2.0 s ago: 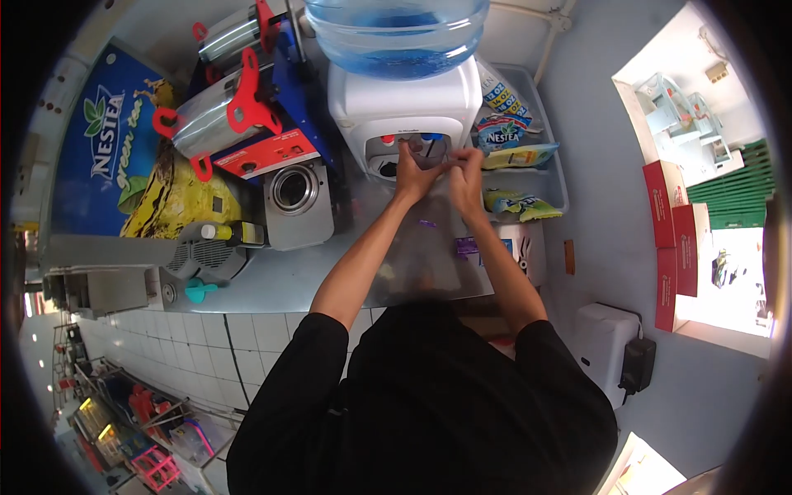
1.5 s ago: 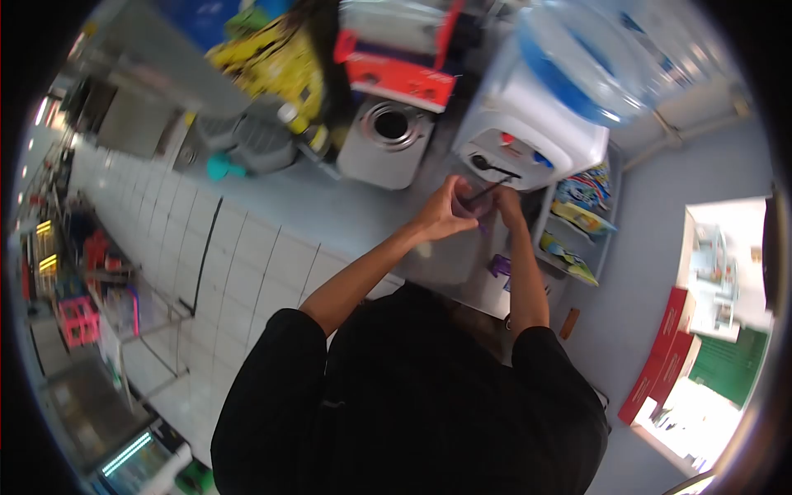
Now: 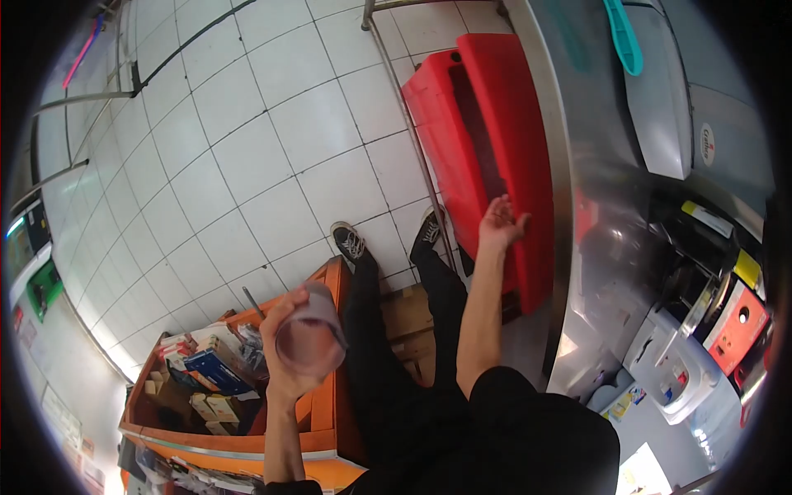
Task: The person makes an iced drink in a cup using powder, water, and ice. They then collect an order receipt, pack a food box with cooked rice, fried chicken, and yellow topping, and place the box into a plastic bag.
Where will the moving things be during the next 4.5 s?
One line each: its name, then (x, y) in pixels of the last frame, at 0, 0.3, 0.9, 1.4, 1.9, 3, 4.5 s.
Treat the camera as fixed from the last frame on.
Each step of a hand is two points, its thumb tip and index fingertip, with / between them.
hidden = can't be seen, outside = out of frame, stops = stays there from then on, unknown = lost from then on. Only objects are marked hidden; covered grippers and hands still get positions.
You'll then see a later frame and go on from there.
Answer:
clear plastic cup with purple drink: (309, 337) (313, 348) (287, 460) outside (185, 396) (379, 171) (518, 159)
black straw: (337, 337) (329, 361) (275, 466) outside (212, 410) (401, 175) (559, 165)
red cooler lid: (510, 155) (526, 146) (536, 163) stops
teal plastic scoop: (622, 31) (622, 31) outside outside (483, 190) (483, 135) (566, 186)
left hand: (346, 348)/(291, 302) (354, 360)/(290, 325) (328, 470)/(253, 446) outside (225, 415)/(155, 371) (397, 189)/(375, 144) (530, 175)/(543, 151)
right hand: (529, 212)/(513, 199) (541, 195)/(529, 183) (621, 60)/(650, 46) (415, 207)/(438, 209) (483, 218)/(485, 224) (479, 154)/(481, 160) (550, 207)/(543, 208)

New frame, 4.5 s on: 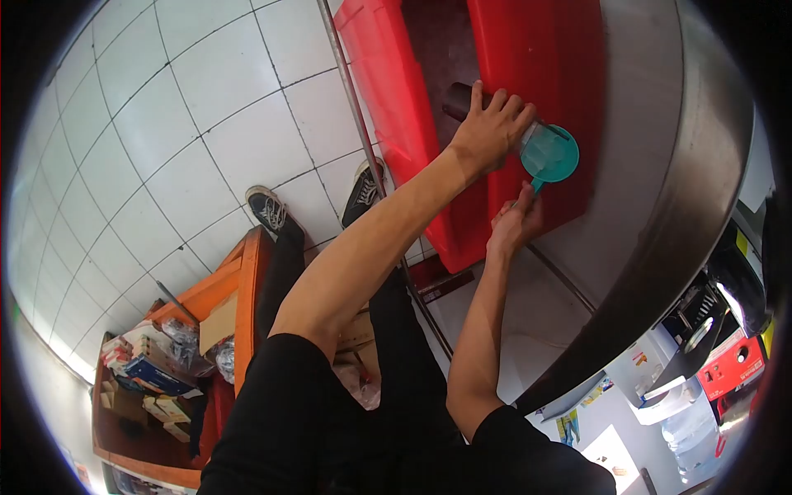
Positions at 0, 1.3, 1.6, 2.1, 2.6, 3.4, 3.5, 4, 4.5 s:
clear plastic cup with purple drink: (489, 114) (390, 99) (391, 92) (484, 116) (474, 112) (192, 210) (206, 224) (548, 395) (586, 409)
black straw: (552, 130) (398, 47) (402, 44) (540, 108) (521, 88) (104, 276) (108, 357) hidden hidden
red cooler lid: (544, 87) (544, 87) (544, 87) (544, 87) (544, 87) (478, 101) (462, 107) hidden hidden
teal plastic scoop: (548, 155) hidden (444, 83) (550, 163) (496, 170) hidden hidden hidden hidden
left hand: (506, 138)/(529, 106) (405, 122)/(389, 39) (403, 125)/(395, 43) (492, 141)/(516, 92) (480, 141)/(495, 76) (236, 315)/(102, 244) (265, 380)/(88, 339) (589, 487)/(638, 469) (565, 423)/(595, 407)
right hand: (530, 186)/(519, 184) (431, 101)/(438, 103) (448, 117)/(438, 117) (532, 206)/(524, 192) (496, 206)/(503, 197) (458, 170)/(489, 144) (437, 201)/(464, 172) outside/(406, 481) (546, 489)/(562, 448)

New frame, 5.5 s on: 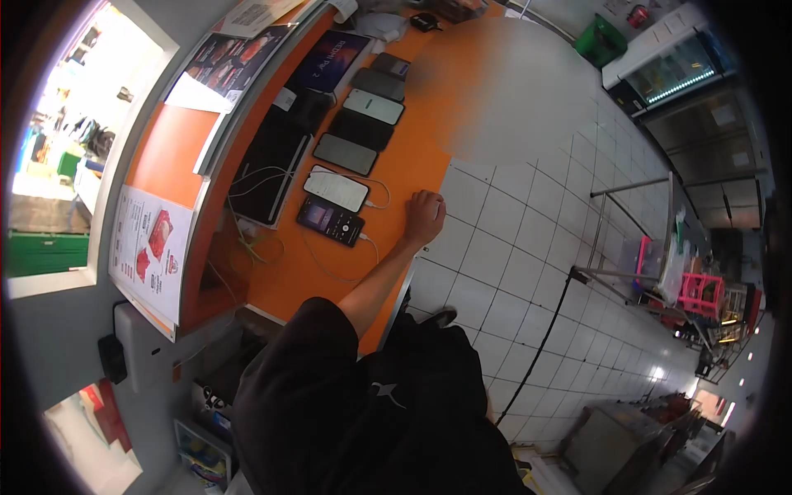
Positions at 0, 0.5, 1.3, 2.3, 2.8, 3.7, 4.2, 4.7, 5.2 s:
long paper order receipt: hidden hidden hidden hidden (289, 100) (293, 98) (340, 74) (445, 21) (547, 23)
left hand: (442, 207)/(440, 203) (422, 183)/(416, 185) (421, 184)/(412, 184) (412, 127)/(412, 130) (295, 128)/(273, 125) (338, 101)/(317, 98) (340, 105)/(312, 99) (394, 46)/(385, 45) (543, 57)/(538, 55)
right hand: (493, 388)/(484, 393) (459, 99)/(454, 82) (388, 68)/(380, 54) (411, 52)/(403, 54) (296, 84)/(286, 83) (309, 96)/(297, 99) (381, 73)/(375, 71) (439, 12)/(421, 9) outside

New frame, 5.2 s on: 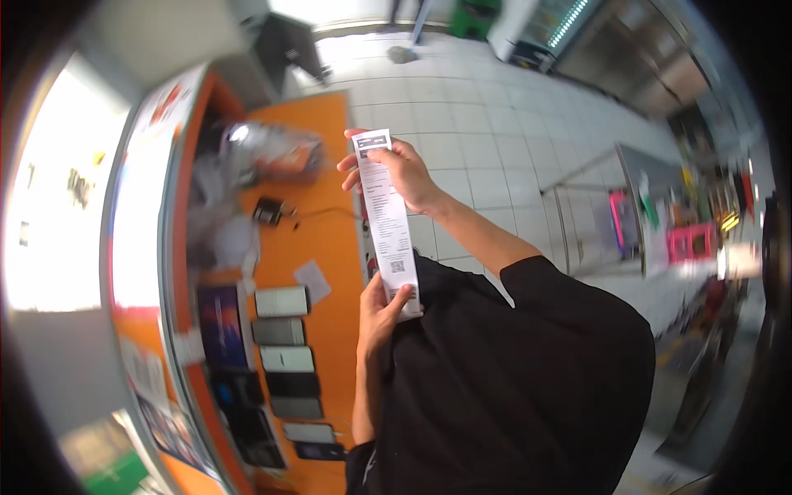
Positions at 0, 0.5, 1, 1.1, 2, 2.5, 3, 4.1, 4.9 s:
long paper order receipt: (387, 223) (470, 251) (483, 229) (505, 234) (627, 191) (622, 94) (680, 109) (711, 132) (727, 171)
left hand: (403, 295)/(398, 279) (433, 243)/(429, 246) (427, 168)/(426, 169) (400, 141)/(399, 140) (591, 143)/(588, 146) (625, 98)/(620, 100) (666, 97)/(667, 102) (693, 119)/(693, 118) (722, 163)/(724, 167)
right hand: (364, 170)/(341, 151) (515, 238)/(513, 231) (535, 238)/(535, 232) (548, 242)/(546, 237) (632, 182)/(628, 181) (632, 90)/(630, 90) (696, 110)/(694, 112) (722, 130)/(725, 134) (735, 173)/(735, 175)

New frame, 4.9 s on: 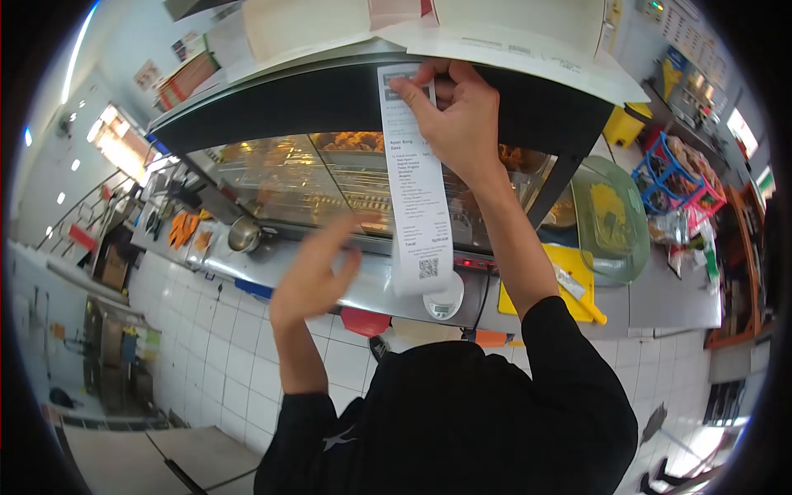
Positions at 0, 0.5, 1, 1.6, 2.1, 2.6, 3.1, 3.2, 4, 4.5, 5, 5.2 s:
long paper order receipt: (416, 179) (426, 136) (432, 143) (400, 135) (418, 118) stops
red and white paper food box: (520, 27) (520, 27) (520, 27) (520, 27) (520, 27) outside (482, 16) (491, 20) (481, 319) (332, 265) (324, 259) (324, 259)
left hand: (364, 257)/(382, 219) (385, 93)/(402, 65) (402, 91)/(399, 62) (389, 84)/(375, 58) (324, 78)/(319, 45) (269, 44)/(288, 35) (445, 98)/(477, 65) (494, 101)/(512, 75) (351, 329)/(366, 312) (313, 264)/(309, 258) (376, 287)/(372, 290) (466, 319)/(468, 316)
right hand: (401, 85)/(425, 82) (413, 69)/(431, 60) (428, 67)/(435, 55) (408, 75)/(414, 56) (464, 111)/(473, 69) (594, 11)/(599, 16) (587, 55)/(582, 38) (587, 54)/(578, 34) (493, 367)/(515, 347) (343, 272)/(332, 288) (539, 296)/(538, 286) (537, 279)/(538, 269)

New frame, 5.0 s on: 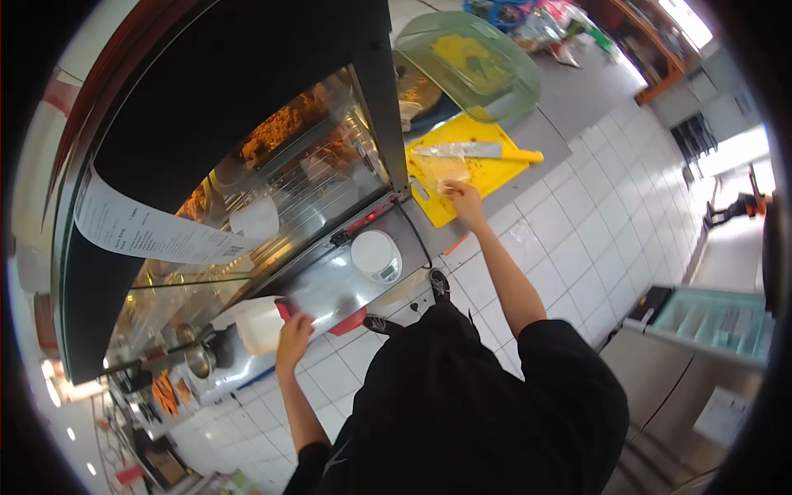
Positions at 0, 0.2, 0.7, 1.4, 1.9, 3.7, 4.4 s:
large rice cooker lid: hidden hidden hidden (119, 334) (119, 334) (83, 301) (119, 333)
wrapped rice portion: hidden hidden hidden hidden hidden (116, 340) (243, 339)
left hand: (309, 320)/(311, 323) (403, 283)/(403, 276) (419, 304)/(411, 296) (247, 444)/(242, 445) (202, 431)/(197, 431) (38, 349)/(41, 323) (124, 382)/(112, 382)
right hand: (454, 191)/(447, 183) (440, 177)/(433, 167) (419, 270)/(400, 252) (223, 427)/(212, 406) (171, 387)/(169, 374) (118, 343)/(110, 332) (248, 350)/(242, 339)

